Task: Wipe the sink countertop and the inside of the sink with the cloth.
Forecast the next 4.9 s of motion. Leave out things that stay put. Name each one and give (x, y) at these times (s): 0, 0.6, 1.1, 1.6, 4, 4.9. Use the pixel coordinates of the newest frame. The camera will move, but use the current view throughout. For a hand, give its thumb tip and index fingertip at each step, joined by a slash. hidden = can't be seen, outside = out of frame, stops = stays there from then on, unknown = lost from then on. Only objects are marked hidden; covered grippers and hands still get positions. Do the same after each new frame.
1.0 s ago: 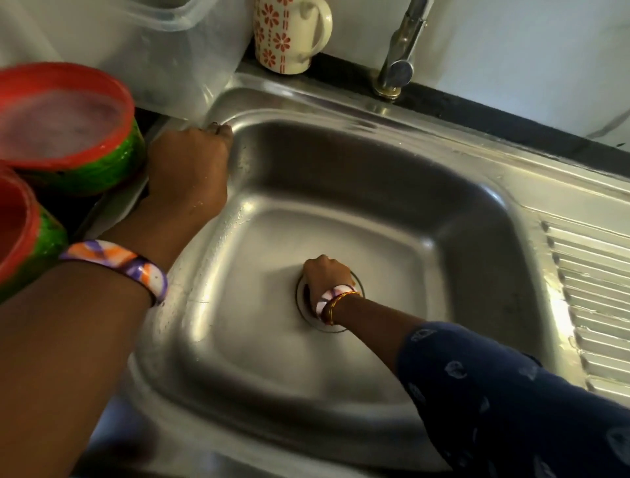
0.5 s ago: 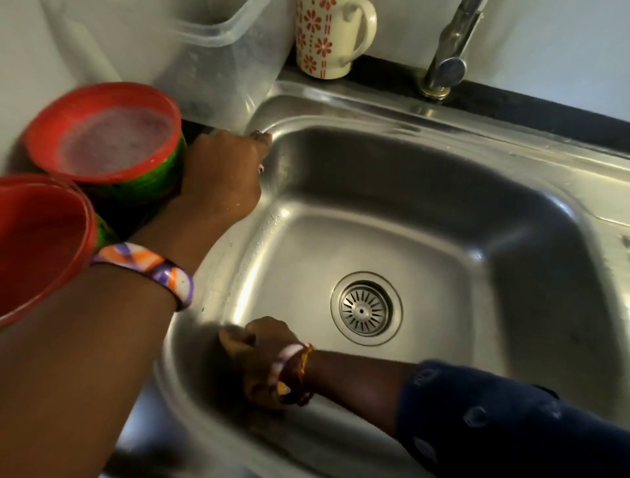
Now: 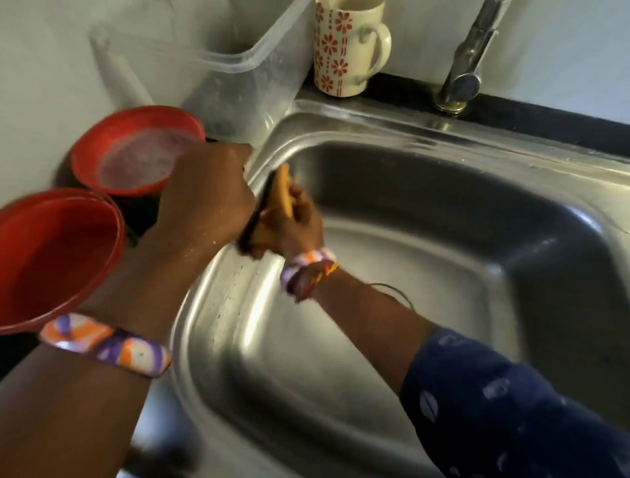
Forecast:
orange cleaning cloth: (273, 207) (267, 214) (325, 160) (588, 269) (258, 188) (296, 235)
left hand: (240, 159)/(244, 158) (232, 192)/(244, 181) (267, 197)/(260, 180) (475, 412)/(456, 394) (221, 224)/(226, 184) (222, 217)/(225, 158)
right hand: (269, 209)/(273, 217) (291, 214)/(286, 209) (328, 225)/(333, 228) (554, 331)/(558, 300) (270, 220)/(261, 205) (289, 260)/(287, 260)

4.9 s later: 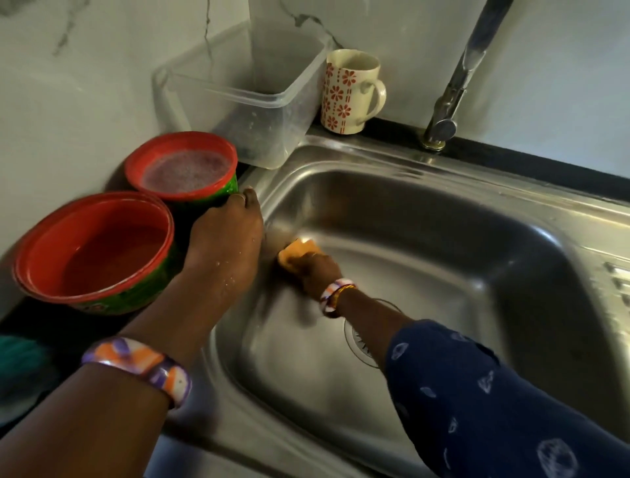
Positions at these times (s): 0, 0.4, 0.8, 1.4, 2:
orange cleaning cloth: (295, 254) (267, 359) (244, 36) (253, 122) (253, 122)
left hand: (244, 224)/(250, 175) (248, 241)/(252, 230) outside outside outside
right hand: (293, 272)/(291, 274) (271, 370)/(258, 365) outside outside (27, 408)/outside

